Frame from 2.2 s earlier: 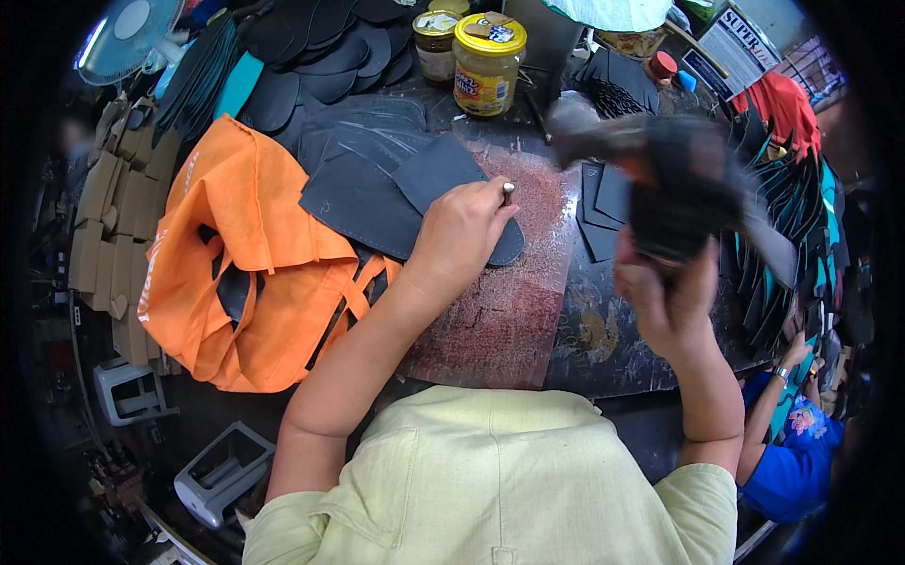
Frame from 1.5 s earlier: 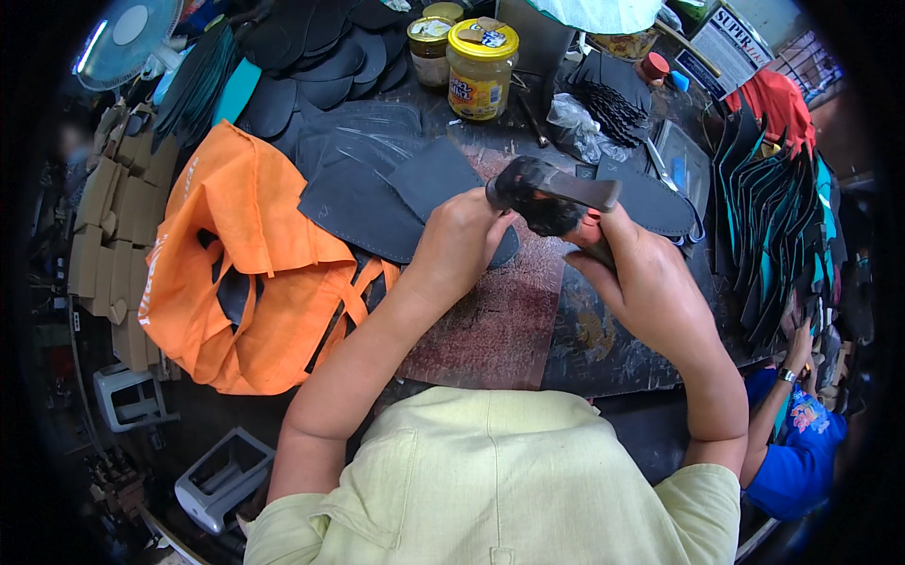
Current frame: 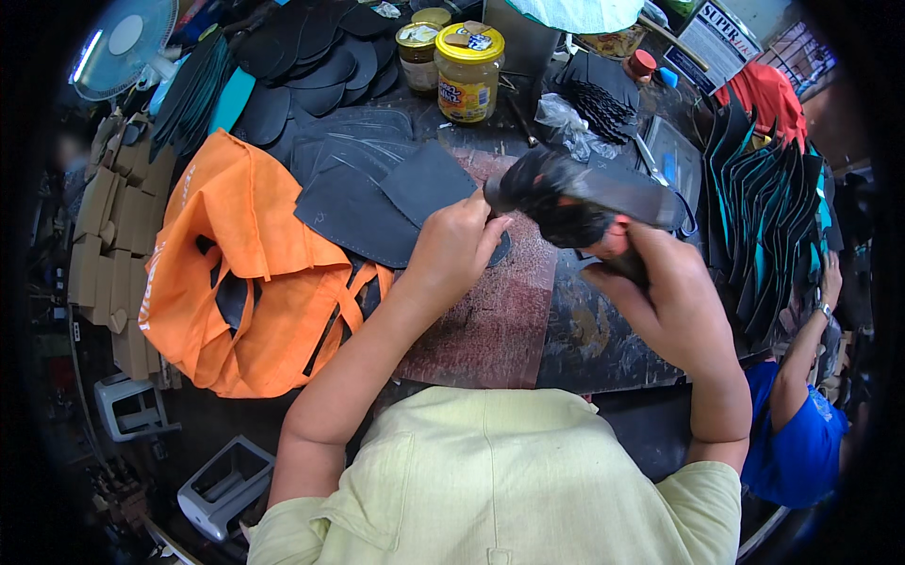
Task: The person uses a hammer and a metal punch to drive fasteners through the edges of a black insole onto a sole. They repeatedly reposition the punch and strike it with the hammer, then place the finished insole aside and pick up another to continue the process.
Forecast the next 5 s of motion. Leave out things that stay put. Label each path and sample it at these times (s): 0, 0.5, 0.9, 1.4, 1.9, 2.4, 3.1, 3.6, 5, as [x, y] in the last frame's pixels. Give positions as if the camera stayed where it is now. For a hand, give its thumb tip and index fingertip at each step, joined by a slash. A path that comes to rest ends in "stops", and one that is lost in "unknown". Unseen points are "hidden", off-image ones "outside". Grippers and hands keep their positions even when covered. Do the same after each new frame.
hammer with black-wrapped head: [573, 209] [572, 211] [553, 231] [555, 232] [552, 242] [568, 237] [552, 254] [603, 240] [579, 259]
metal punch: [491, 208] [498, 214] hidden hidden hidden hidden hidden [482, 228] [522, 207]
left hand: [504, 226]/[491, 214] [506, 229]/[491, 221] [512, 238]/[497, 226] [511, 242]/[500, 231] [508, 250]/[496, 238] [504, 253]/[490, 244] [498, 255]/[484, 246] [495, 252]/[483, 244] [501, 224]/[504, 207]
right hand: [595, 283]/[607, 216] [602, 276]/[613, 215] [588, 287]/[595, 232] [591, 291]/[600, 234] [589, 299]/[601, 253] [596, 301]/[601, 253] [589, 313]/[592, 254] [624, 316]/[628, 262] [583, 300]/[600, 267]

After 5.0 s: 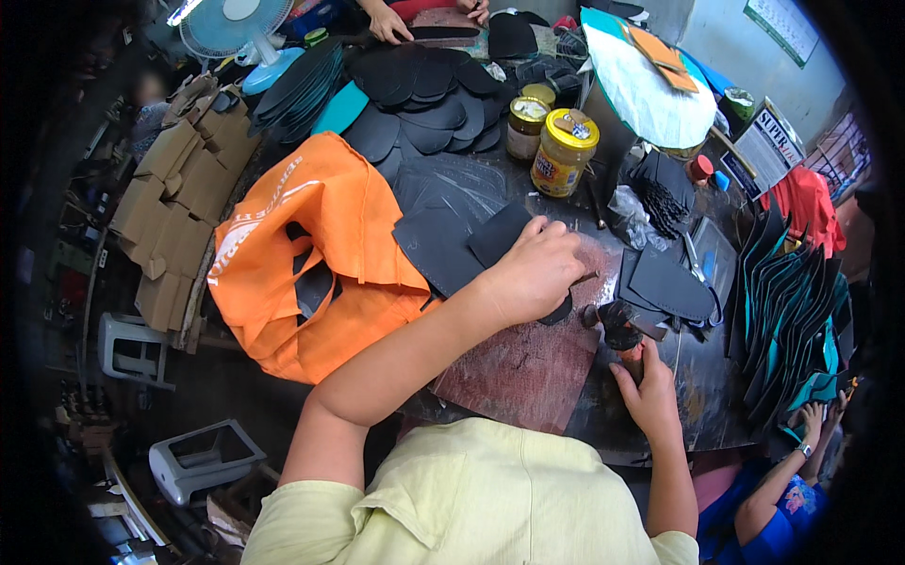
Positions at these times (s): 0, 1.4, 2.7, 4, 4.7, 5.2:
hammer with black-wrapped head: [619, 332] [615, 315] [625, 332] [615, 332] [614, 334] [735, 308]
metal punch: [584, 278] [558, 255] [575, 263] [545, 245] [559, 263] [567, 274]
black insole piece: [512, 251] [531, 333] stops
left hand: [564, 289]/[569, 275] [568, 272]/[564, 269] [581, 284]/[568, 280] [553, 265]/[544, 258] [564, 280]/[556, 276] [570, 289]/[560, 280]
right hand: [616, 367]/[635, 342] [618, 357]/[637, 322] [629, 374]/[646, 342] [618, 377]/[635, 338] [623, 375]/[638, 339] [668, 356]/[696, 308]

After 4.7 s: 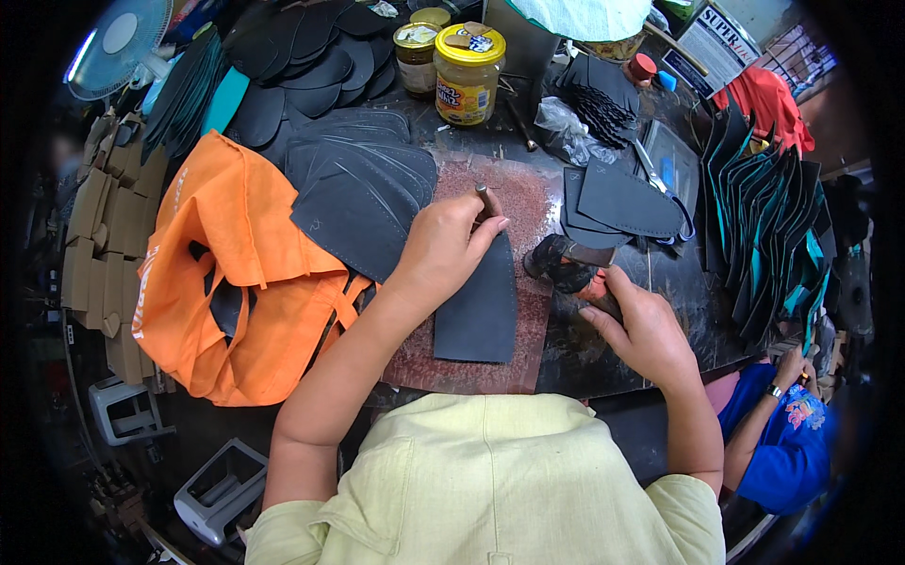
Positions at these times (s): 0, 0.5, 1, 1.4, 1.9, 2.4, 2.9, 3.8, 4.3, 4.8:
hammer with black-wrapped head: [570, 270] [721, 235] [624, 203] [696, 206] [596, 222] [574, 235] [584, 237] [570, 263] [549, 311] [544, 291]
metal punch: [488, 201] [500, 211] [489, 201] [495, 210] [495, 210] [497, 224] [501, 229] [494, 234] [479, 209] [482, 203]
black insole piece: [477, 294] [476, 296] [475, 294] [476, 294] [477, 296] [478, 298] [478, 298] [481, 299] [473, 292] [467, 271]
left hand: [497, 219]/[489, 216] [507, 229]/[493, 220] [498, 226]/[490, 225] [506, 231]/[489, 224] [504, 237]/[494, 228] [506, 244]/[493, 236] [509, 251]/[499, 237] [504, 259]/[501, 247] [490, 232]/[480, 225] [491, 218]/[479, 214]
right hand: [590, 316]/[600, 271] [640, 304]/[668, 238] [623, 285]/[636, 223] [648, 296]/[698, 200] [614, 299]/[632, 250] [605, 299]/[615, 248] [610, 304]/[624, 248] [591, 325]/[602, 283] [572, 354]/[577, 307] [567, 330]/[574, 288]

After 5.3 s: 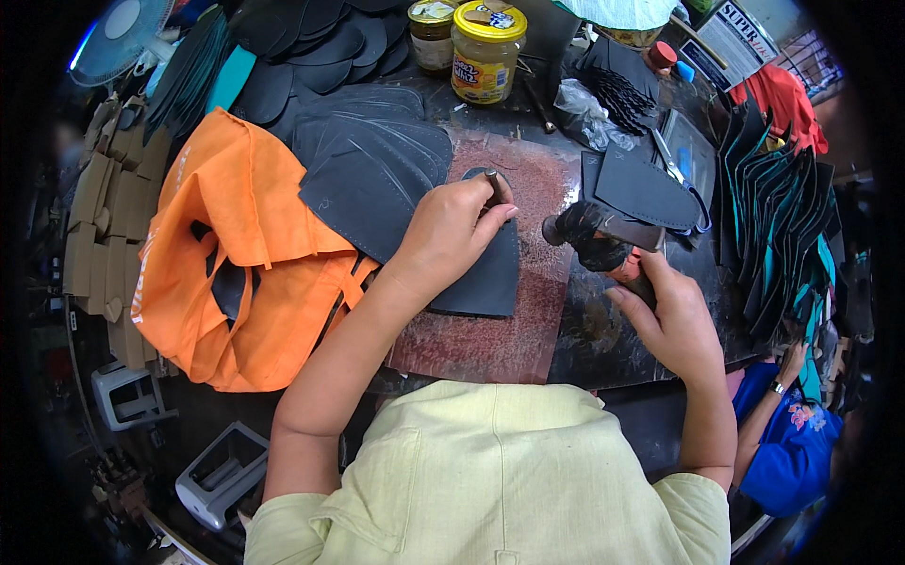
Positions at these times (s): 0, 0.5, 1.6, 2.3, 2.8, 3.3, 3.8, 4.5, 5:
hammer with black-wrapped head: [600, 243] [569, 217] [684, 210] [573, 230] [571, 236] [569, 247] [570, 232] [465, 211] [728, 177]
metal punch: [498, 188] [509, 206] [511, 208] [508, 221] [507, 227] [505, 233] [504, 238] [329, 186] [262, 147]
black insole piece: [481, 254] [486, 251] [488, 250] [487, 250] [485, 247] [482, 243] [478, 243] [468, 276] [654, 185]
black insole piece: [353, 205] [353, 205] [353, 205] [353, 205] [353, 205] [353, 205] [353, 205] [371, 210] [354, 173]
left hand: [508, 209]/[499, 205] [520, 218]/[510, 206] [516, 227]/[502, 218] [519, 238]/[504, 227] [518, 244]/[503, 233] [520, 252]/[507, 240] [509, 257]/[503, 246] [343, 198]/[329, 194] [296, 144]/[291, 152]
right hand: [618, 294]/[630, 249] [598, 278]/[609, 230] [629, 283]/[652, 228] [613, 294]/[622, 250] [603, 300]/[615, 240] [613, 302]/[616, 246] [612, 291]/[610, 240] [519, 240]/[506, 198] [706, 214]/[722, 194]

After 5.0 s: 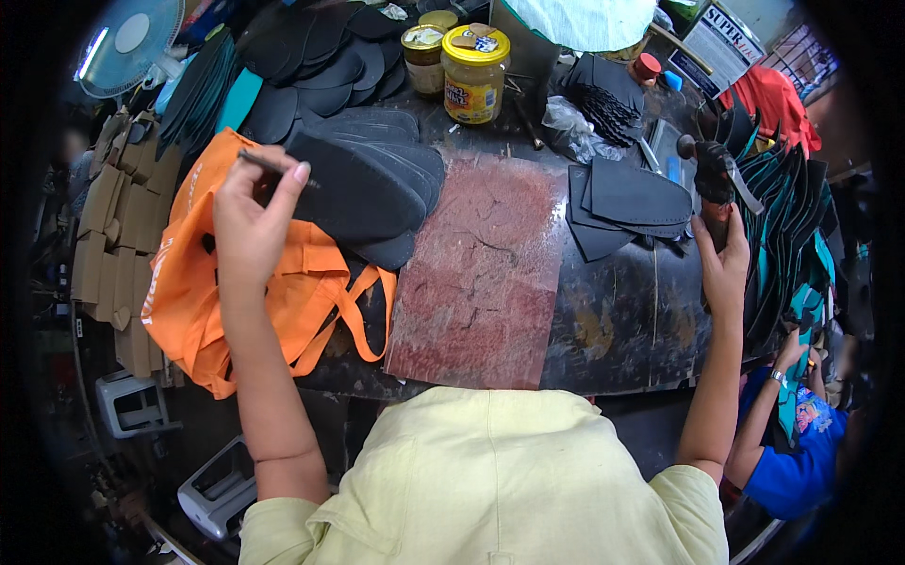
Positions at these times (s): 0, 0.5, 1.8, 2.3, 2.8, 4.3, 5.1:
hammer with black-wrapped head: [714, 181] [556, 275] [662, 211] [599, 204] [742, 208] [585, 225] [646, 221]
metal punch: [269, 165] [474, 174] [514, 202] [496, 188] [512, 202] [506, 219] [508, 219]
black insole piece: [353, 191] [481, 244] [484, 251] [487, 254] [484, 253] [482, 247] [482, 246]
left hand: [300, 164]/[296, 171] [484, 187]/[472, 179] [517, 218]/[504, 209] [510, 210]/[493, 207] [518, 222]/[507, 209] [512, 241]/[503, 221] [517, 241]/[506, 231]
right hand: [693, 219]/[710, 198] [581, 311]/[581, 260] [606, 275]/[635, 206] [612, 269]/[622, 205] [654, 273]/[700, 176] [607, 300]/[619, 236] [642, 306]/[665, 235]

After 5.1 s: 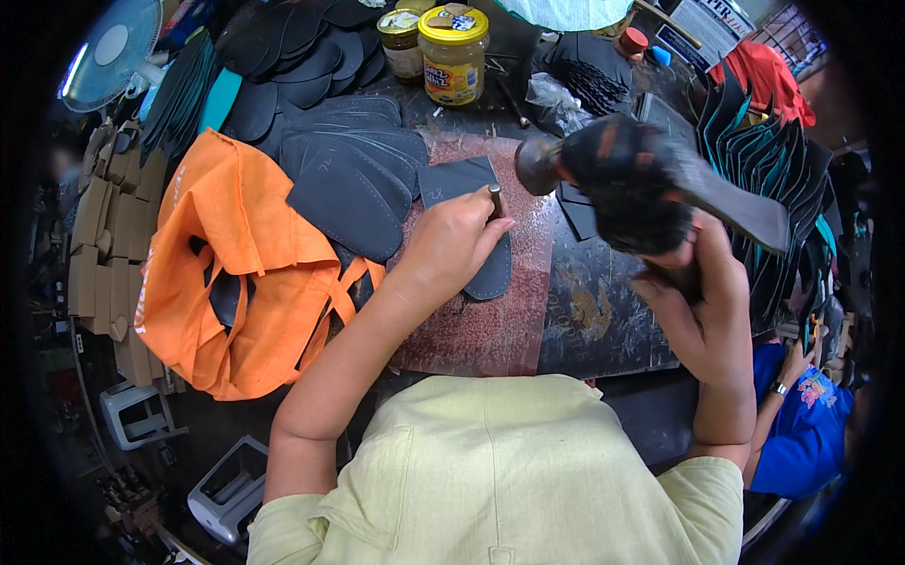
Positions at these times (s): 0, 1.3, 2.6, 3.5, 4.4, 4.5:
hammer with black-wrapped head: [639, 195] [744, 229] [554, 285] [557, 252] [550, 300] [550, 300]
metal punch: [496, 201] [500, 214] [447, 164] [462, 143] [468, 184] [469, 184]
black insole piece: [471, 229] [470, 230] [469, 228] [441, 179] stops
left hand: [507, 222]/[495, 213] [509, 237]/[495, 225] [454, 188]/[436, 179] [483, 162]/[473, 161] [491, 195]/[483, 193] [494, 194]/[487, 192]
right hand: [639, 284]/[660, 209] [613, 293]/[637, 237] [587, 325]/[585, 276] [576, 296]/[587, 260] [598, 111]/[599, 103] [589, 106]/[593, 99]

